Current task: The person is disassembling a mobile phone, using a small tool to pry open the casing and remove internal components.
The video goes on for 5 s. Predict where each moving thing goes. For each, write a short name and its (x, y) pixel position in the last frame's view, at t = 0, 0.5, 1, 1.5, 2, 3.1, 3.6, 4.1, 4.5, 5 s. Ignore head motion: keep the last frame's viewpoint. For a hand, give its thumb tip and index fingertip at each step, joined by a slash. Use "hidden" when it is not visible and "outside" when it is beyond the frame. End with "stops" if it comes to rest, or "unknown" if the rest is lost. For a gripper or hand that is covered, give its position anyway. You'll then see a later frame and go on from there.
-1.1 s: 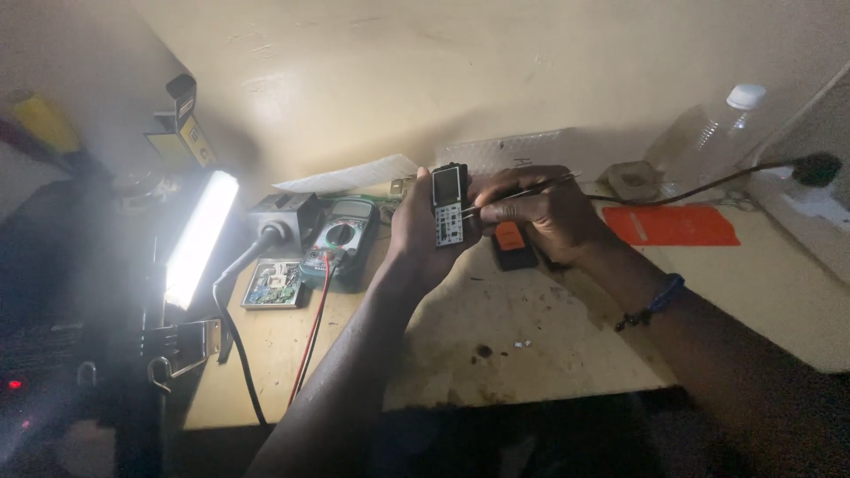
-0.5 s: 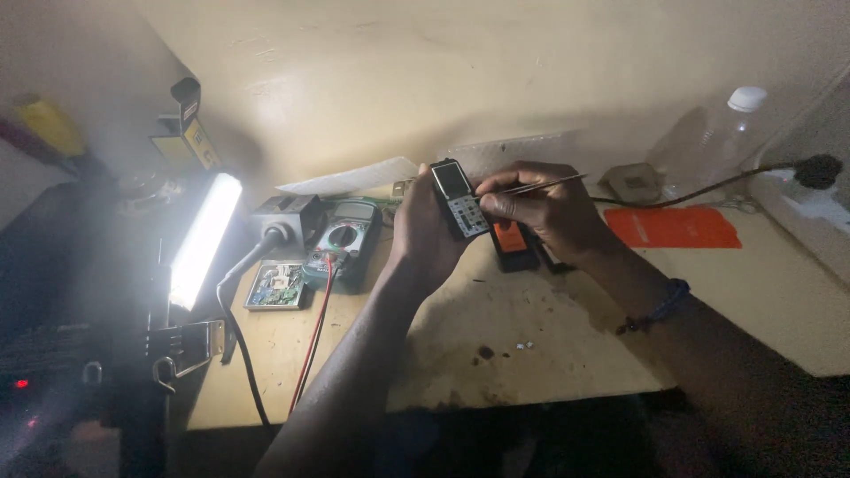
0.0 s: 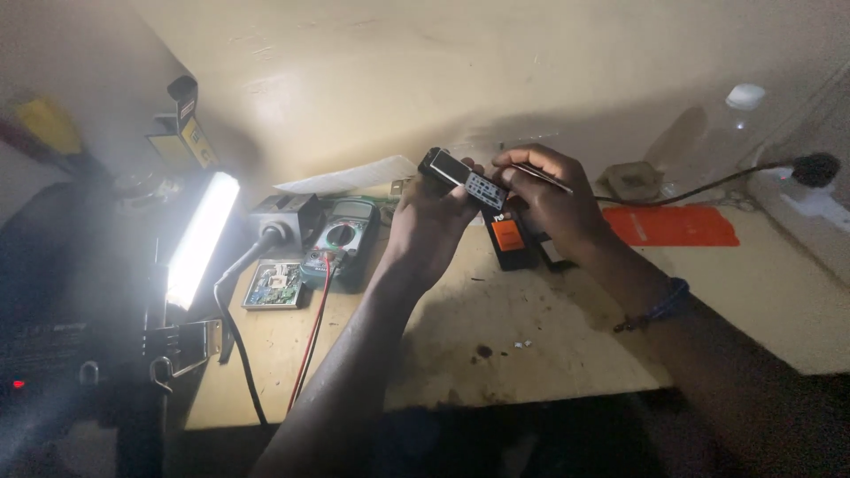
phone circuit board with screen and keypad: (467, 179) (491, 218) (459, 212) (456, 209) (470, 208) (492, 172) (471, 185) (470, 197) (473, 194) (480, 174)
black phone rear housing: (461, 186) (494, 228) (460, 221) (461, 223) (466, 217) (457, 247) (452, 257) stops
metal tweezers: (537, 174) (550, 171) (542, 190) (538, 190) (531, 188) (568, 146) (531, 184) (543, 168) (561, 137) (574, 190)
left hand: (469, 193)/(462, 162) (467, 177)/(496, 200) (449, 185)/(474, 201) (451, 189)/(474, 203) (455, 181)/(474, 191) (451, 200)/(455, 206) (456, 166)/(481, 203) (466, 188)/(472, 207) (466, 185)/(471, 196) (472, 165)/(476, 180)
right hand: (506, 170)/(498, 159) (508, 184)/(495, 162) (496, 194)/(489, 181) (490, 188)/(485, 181) (483, 186)/(487, 167) (513, 149)/(524, 139) (484, 189)/(488, 174) (509, 172)/(495, 163) (535, 148)/(541, 179) (577, 217)/(601, 230)

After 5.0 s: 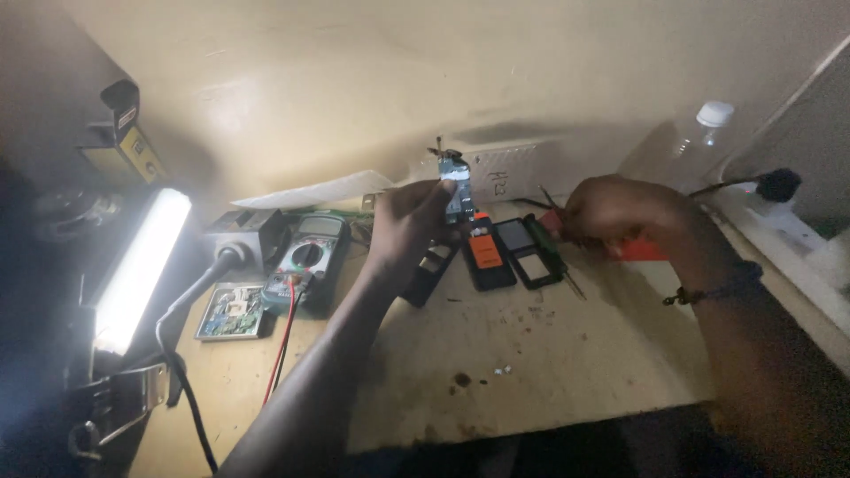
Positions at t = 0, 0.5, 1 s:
metal tweezers: (552, 206) (559, 196) (557, 235)
right hand: (556, 234)/(579, 247) (557, 227)/(581, 240) (539, 207)/(553, 233)

